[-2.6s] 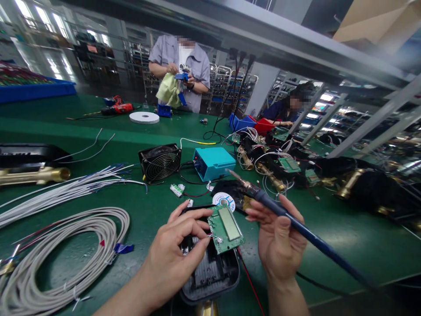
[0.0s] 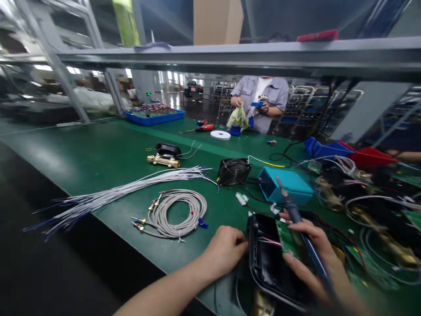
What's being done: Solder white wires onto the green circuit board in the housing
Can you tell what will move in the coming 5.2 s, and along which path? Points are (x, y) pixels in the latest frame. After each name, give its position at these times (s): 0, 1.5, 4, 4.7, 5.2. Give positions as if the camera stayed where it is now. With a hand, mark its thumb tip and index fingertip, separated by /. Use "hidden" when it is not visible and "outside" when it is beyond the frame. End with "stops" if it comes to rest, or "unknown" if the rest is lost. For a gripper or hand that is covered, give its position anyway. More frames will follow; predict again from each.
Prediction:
blue soldering iron: (303, 235) (311, 242) (314, 252) (312, 248) (313, 249)
coiled grey cables: (176, 213) (185, 202) (196, 217) stops
left hand: (243, 246)/(249, 256) (169, 214)/(177, 215) (241, 289)/(258, 277) (242, 271)/(246, 284) (255, 269)/(248, 276)
right hand: (285, 248)/(289, 229) (294, 252)/(298, 236) (296, 260)/(300, 240) (293, 255)/(297, 237) (296, 255)/(298, 238)

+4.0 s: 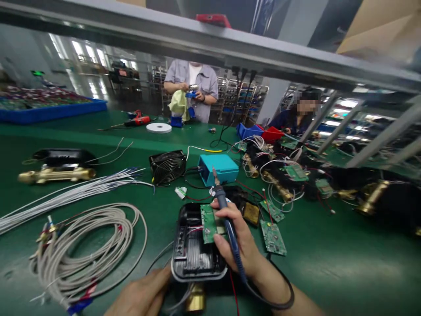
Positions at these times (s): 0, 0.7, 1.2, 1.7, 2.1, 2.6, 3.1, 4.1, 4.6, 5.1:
blue soldering iron: (227, 221) (226, 218) (227, 218) (227, 219) (226, 218) (227, 208) (223, 215) (225, 214) (230, 209) (231, 209)
green circuit board with LCD: (213, 223) (211, 221) (213, 220) (213, 220) (213, 221) (212, 219) (210, 215) (212, 220) (214, 213) (217, 211)
left hand: (173, 287)/(189, 265) (174, 268)/(179, 278) (184, 260)/(181, 269) (185, 220)/(188, 221) (194, 218)/(195, 228) (206, 218)/(205, 231) (199, 226)/(195, 250) (200, 231)/(198, 240) (197, 228)/(195, 237) (199, 226)/(198, 234)
right hand: (216, 235)/(215, 216) (215, 230)/(215, 214) (217, 229)/(215, 214) (217, 230)/(215, 214) (217, 232)/(215, 215) (216, 221)/(210, 212) (211, 233)/(206, 229) (205, 246)/(209, 215) (203, 236)/(216, 214) (209, 237)/(216, 211)

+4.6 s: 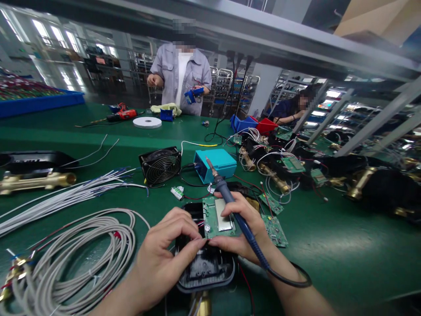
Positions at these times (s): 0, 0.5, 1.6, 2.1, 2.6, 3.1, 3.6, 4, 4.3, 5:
blue soldering iron: (236, 212) (236, 211) (299, 227) (294, 225) (298, 225) (277, 218) (241, 214) (241, 213) (241, 213) (278, 222)
right hand: (208, 245)/(221, 219) (214, 245)/(220, 215) (308, 212)/(289, 219) (297, 209)/(280, 218) (303, 210)/(285, 218) (263, 211)/(261, 196) (223, 222)/(229, 203) (223, 223)/(228, 203) (222, 223)/(229, 202) (262, 217)/(263, 201)

